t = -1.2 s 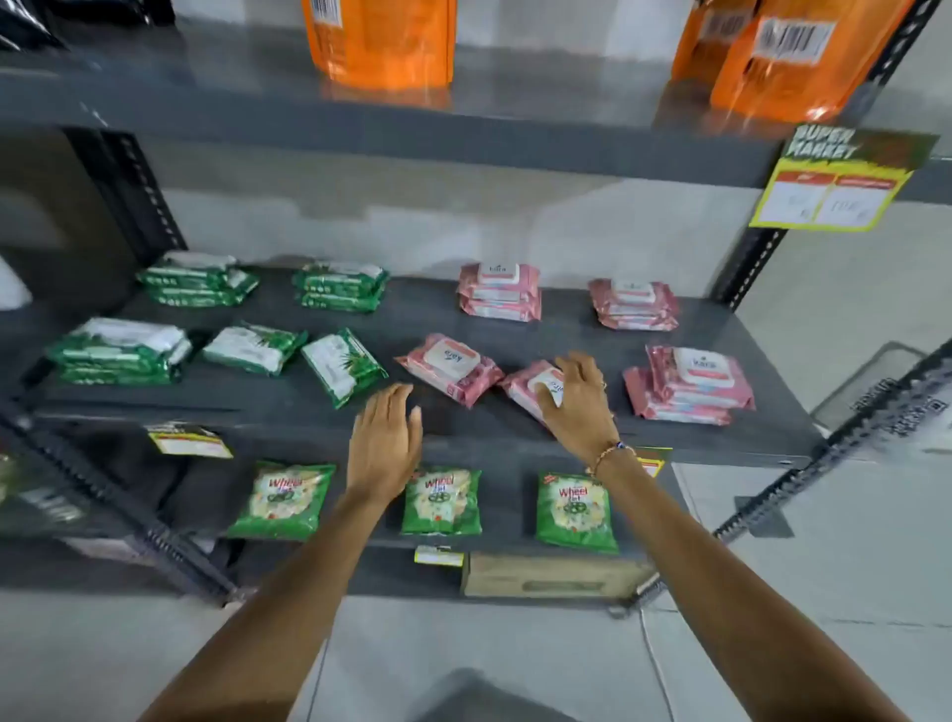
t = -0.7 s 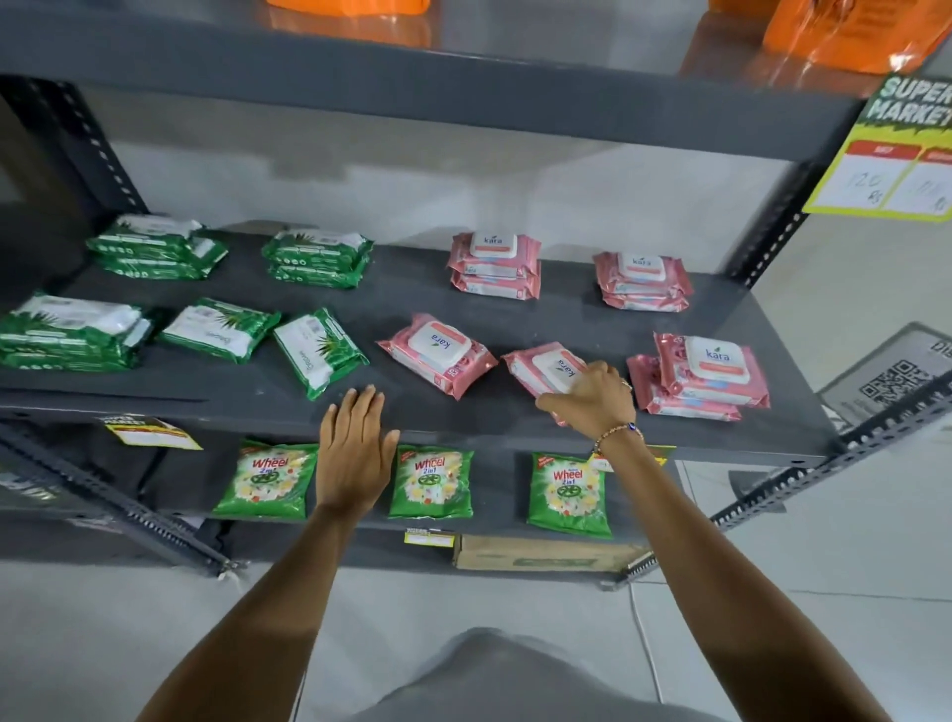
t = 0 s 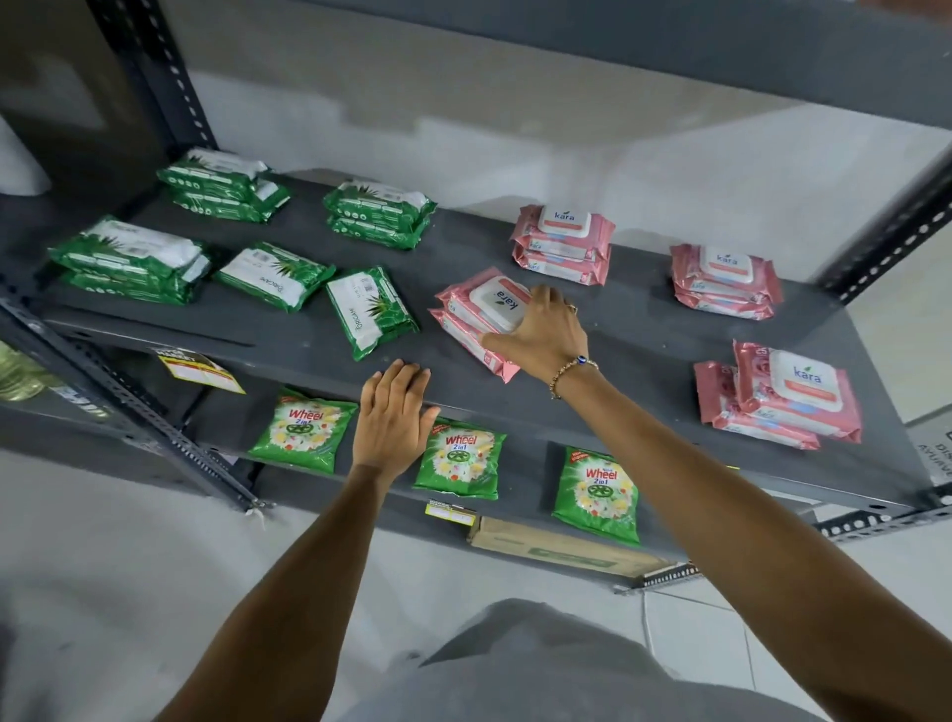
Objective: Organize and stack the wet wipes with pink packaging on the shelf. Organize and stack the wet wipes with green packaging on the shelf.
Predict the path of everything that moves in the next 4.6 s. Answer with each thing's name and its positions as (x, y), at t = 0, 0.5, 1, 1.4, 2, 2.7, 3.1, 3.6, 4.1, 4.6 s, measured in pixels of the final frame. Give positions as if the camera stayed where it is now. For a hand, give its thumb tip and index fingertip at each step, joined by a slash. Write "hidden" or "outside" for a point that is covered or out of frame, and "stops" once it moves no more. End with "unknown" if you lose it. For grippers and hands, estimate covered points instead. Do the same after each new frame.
pink Kara wet wipes pack: (497, 304) (502, 305) (530, 327) (529, 322) (562, 325) (549, 326) stops
pink Kara wet wipes pack: (474, 336) (492, 335) (527, 370) (541, 367) (557, 371) (529, 365) stops
green and white wet wipes pack: (370, 310) (370, 310) (370, 310) (370, 310) (370, 310) (370, 310) (359, 305) (366, 299) (257, 247) (262, 257)
left hand: (430, 402)/(418, 371) (487, 321)/(468, 329) (520, 311)/(499, 285) (517, 324)/(514, 355) (539, 319)/(538, 340) (385, 295)/(386, 286) (241, 370)/(231, 334) (245, 355)/(241, 336) (244, 355)/(237, 331) (247, 263)/(265, 304)
right hand: (487, 338)/(527, 304) (508, 299)/(516, 320) (550, 314)/(593, 334) (554, 311)/(563, 343) (589, 332)/(593, 359) (562, 279)/(593, 263) (344, 306)/(377, 279) (342, 313)/(387, 283) (248, 278)/(270, 234) (275, 242)/(305, 236)

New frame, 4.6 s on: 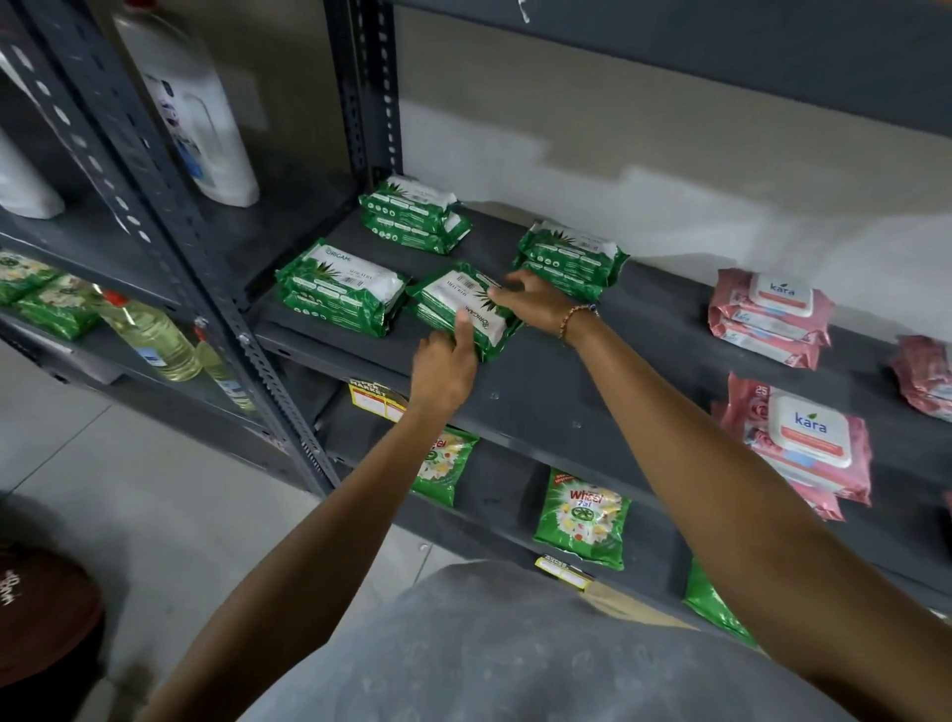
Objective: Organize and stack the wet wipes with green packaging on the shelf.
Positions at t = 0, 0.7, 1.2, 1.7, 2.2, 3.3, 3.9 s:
green and white wet wipes pack: (467, 301) (499, 301) (518, 315) (523, 333) (527, 343) stops
green and white wet wipes pack: (451, 322) (511, 331) (512, 351) (513, 370) (514, 380) (526, 383) (526, 383)
left hand: (464, 310)/(456, 346) (487, 308)/(458, 341) (477, 307)/(463, 318) (496, 310)/(467, 320) (504, 322)/(486, 331) (572, 326)/(556, 289) (559, 337)/(543, 298)
right hand: (487, 289)/(504, 281) (516, 281)/(533, 296) (532, 324)/(552, 350) (546, 340)/(563, 369) (553, 353)/(567, 383) (787, 411)/(794, 383) (779, 415)/(792, 386)

